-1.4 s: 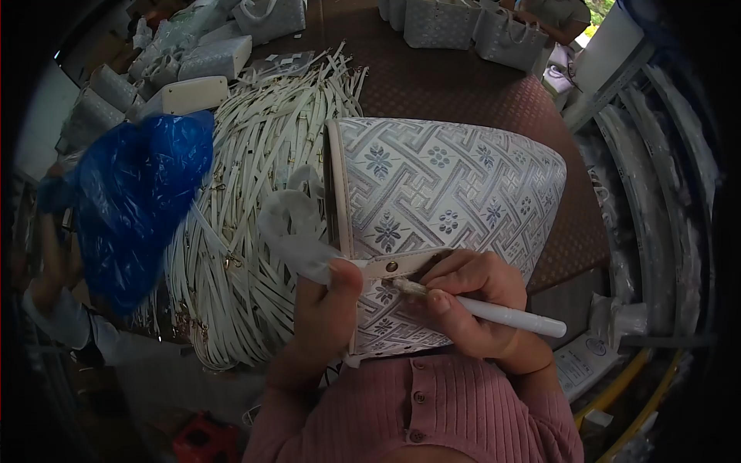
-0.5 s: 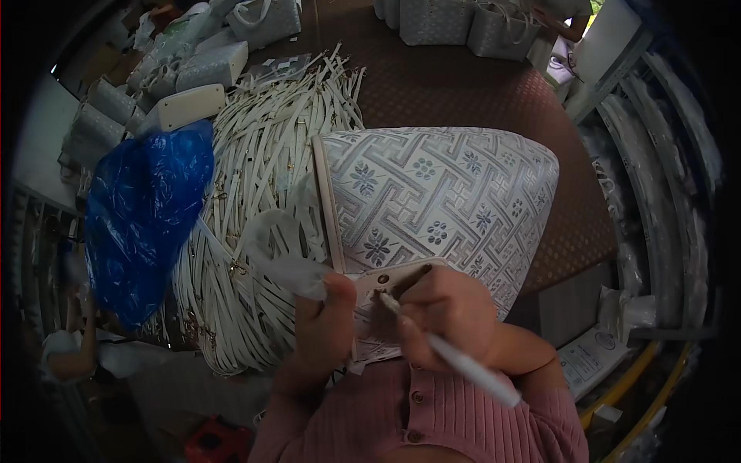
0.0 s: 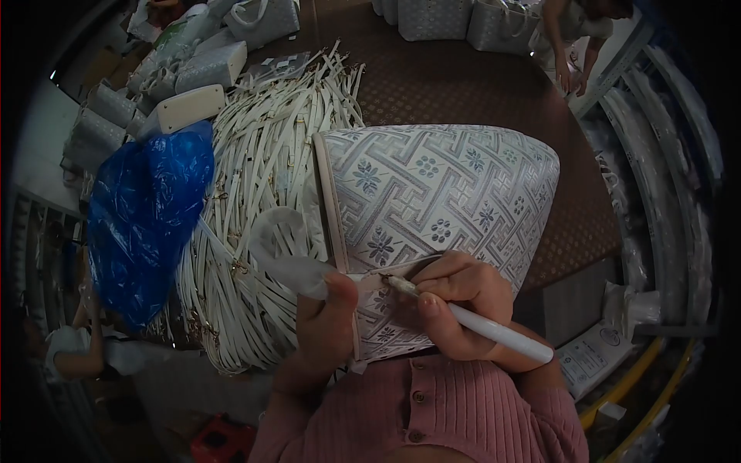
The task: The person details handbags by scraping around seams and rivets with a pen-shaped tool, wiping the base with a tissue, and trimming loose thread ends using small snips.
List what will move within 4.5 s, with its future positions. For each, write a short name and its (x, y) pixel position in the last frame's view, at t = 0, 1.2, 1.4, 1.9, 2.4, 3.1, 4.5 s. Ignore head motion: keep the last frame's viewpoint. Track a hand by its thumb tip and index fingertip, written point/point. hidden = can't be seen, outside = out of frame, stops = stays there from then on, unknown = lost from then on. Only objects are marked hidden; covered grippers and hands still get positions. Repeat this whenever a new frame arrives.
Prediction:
white patterned handbag: (431, 227) (405, 223) (399, 230) (428, 234) (398, 264) (398, 289) (361, 337)
white pen-shaped tool: (469, 319) (512, 243) (510, 245) (541, 211) (512, 252) (510, 267) (497, 352)
left hand: (324, 277)/(334, 236) (245, 168)/(293, 163) (244, 168)/(291, 161) (322, 301)/(317, 261) (294, 331)/(284, 321) (331, 322)/(321, 281) (283, 336)/(297, 327)
right hand: (411, 297)/(426, 291) (500, 226)/(485, 229) (499, 230)/(484, 232) (539, 191)/(522, 182) (492, 245)/(501, 230) (503, 257)/(496, 252) (490, 330)/(486, 324)

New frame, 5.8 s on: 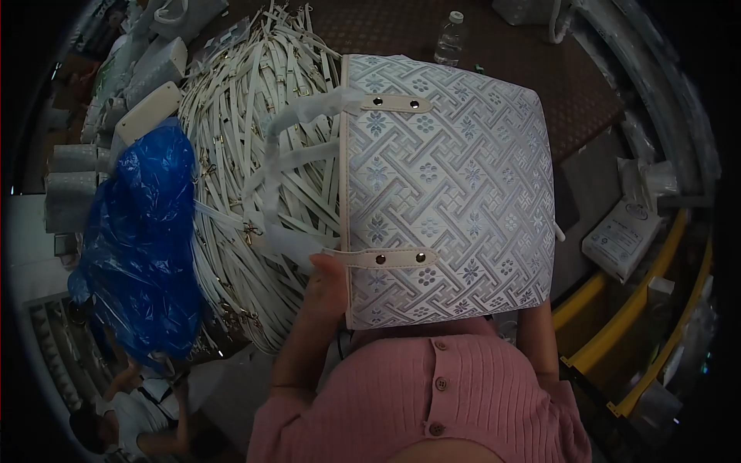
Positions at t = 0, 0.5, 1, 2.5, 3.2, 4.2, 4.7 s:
white pen-shaped tool: (558, 231) (631, 227) (486, 301) (451, 363) (420, 376) (487, 297) (480, 301)
left hand: (316, 255)/(361, 213) (391, 308)/(402, 273) (391, 315)/(405, 274) (402, 312)/(412, 274) (404, 307)/(415, 280) (392, 299)/(399, 270) (392, 301)/(394, 267)
right hand: (548, 212)/(519, 195) (641, 203)/(627, 177) (438, 300)/(447, 290) (412, 323)/(422, 321) (415, 321)/(424, 326) (431, 292)/(444, 294) (423, 291)/(436, 286)

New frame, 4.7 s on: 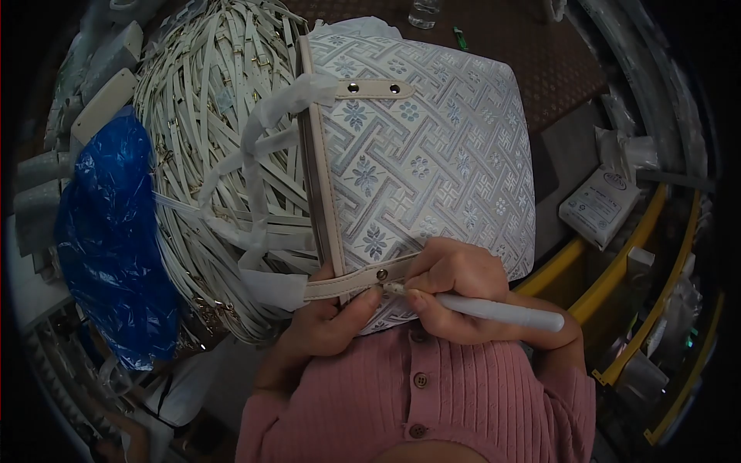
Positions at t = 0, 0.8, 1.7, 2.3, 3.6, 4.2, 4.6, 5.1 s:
white patterned handbag: (417, 174) hidden (412, 175) (412, 174) (413, 167) (420, 150) (434, 140) (444, 141)
white pen-shaped tool: (477, 307) (476, 305) (480, 282) (472, 291) (586, 176) hidden hidden hidden
right hand: (411, 297)/(426, 291) (411, 296)/(427, 292) (411, 286)/(426, 287) (399, 296)/(414, 300) (572, 135)/(557, 123) (509, 137)/(490, 136) (518, 120)/(497, 114) (522, 127)/(500, 118)

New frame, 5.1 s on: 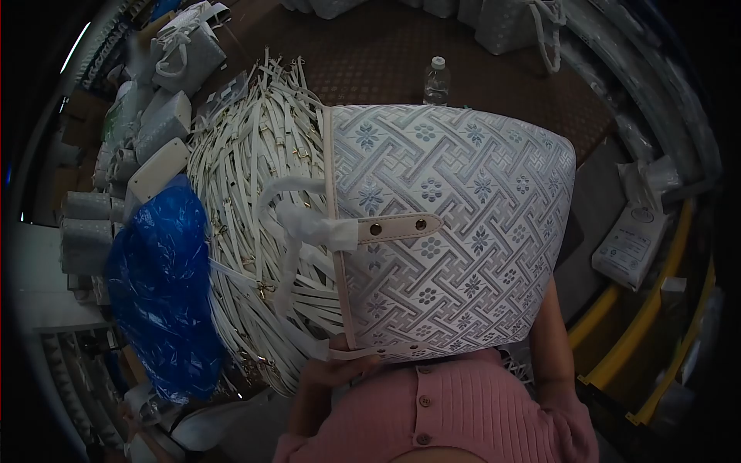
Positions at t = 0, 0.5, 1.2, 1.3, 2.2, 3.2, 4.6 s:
white patterned handbag: (446, 229) (447, 232) (415, 250) (424, 252) (414, 277) (321, 269) (332, 270)
white pen-shaped tool: hidden hidden (517, 211) (521, 215) (505, 214) (456, 236) (452, 217)
left hand: (372, 361)/(375, 355) (373, 365)/(374, 363) (342, 302)/(333, 294) (336, 319)/(340, 321) (346, 325)/(336, 298) (196, 280)/(214, 263) (202, 315)/(215, 291)
right hand: (520, 201)/(502, 195) (527, 211)/(508, 202) (514, 189)/(497, 201) (519, 194)/(503, 206) (521, 217)/(503, 222) (444, 220)/(430, 218) (450, 209)/(453, 199)

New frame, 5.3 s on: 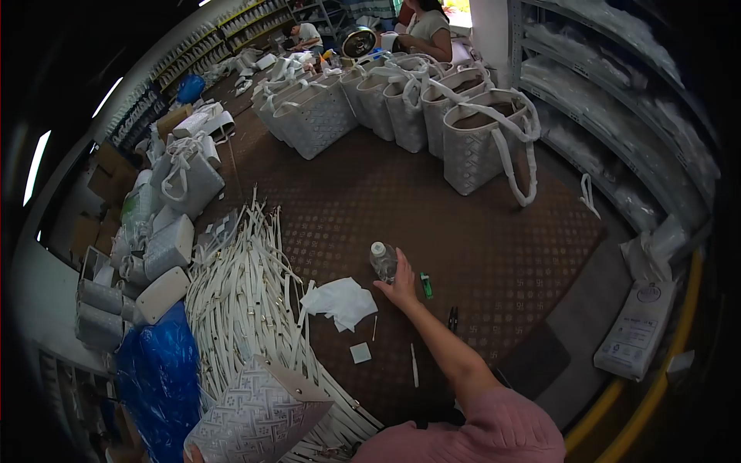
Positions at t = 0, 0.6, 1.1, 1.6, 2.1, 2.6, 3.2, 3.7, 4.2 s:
small clear bottle with white cap: (383, 263) (368, 272) (368, 293) (372, 287) (376, 246) stops
white tissue: (342, 302) (342, 302) (342, 302) (342, 302) (342, 302) (337, 302) (302, 359) (305, 355) (291, 359)
left hand: (179, 448)/(168, 420) (183, 441)/(187, 435) (181, 438)/(187, 436) unknown
right hand: (378, 281)/(400, 250) (375, 289)/(372, 256) (378, 296)/(362, 279) (380, 291)/(363, 273) (369, 260)/(378, 235) (351, 289)/(345, 286) (270, 367)/(272, 362) (270, 366)/(266, 358) (277, 373)/(266, 365)

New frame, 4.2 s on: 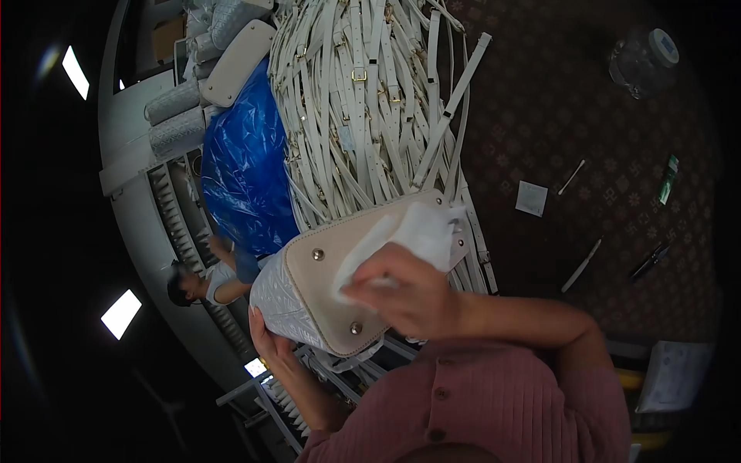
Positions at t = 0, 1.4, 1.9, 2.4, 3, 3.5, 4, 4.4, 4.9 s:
white patterned handbag: (350, 275) (357, 273) (352, 274) (351, 262) (355, 284) (331, 346) (324, 363) (324, 353) (337, 351)
white tissue: (411, 237) (480, 229) (478, 230) (490, 252) (521, 166) (530, 186) stops
left hand: (255, 308)/(258, 289) (257, 310)/(265, 292) (255, 308)/(263, 289) (248, 303)/(255, 284) (253, 329)/(260, 309) (274, 367)/(275, 344) (274, 370)/(270, 350) (264, 354)/(258, 333) (263, 363)/(245, 351)
right hand: (370, 297)/(349, 294) (460, 237)/(461, 231) (443, 225)/(446, 216) (446, 257)/(448, 247) (529, 129)/(535, 108) (406, 264)/(386, 273) (390, 312)/(365, 306) (433, 313)/(389, 299) (455, 290)/(435, 256)

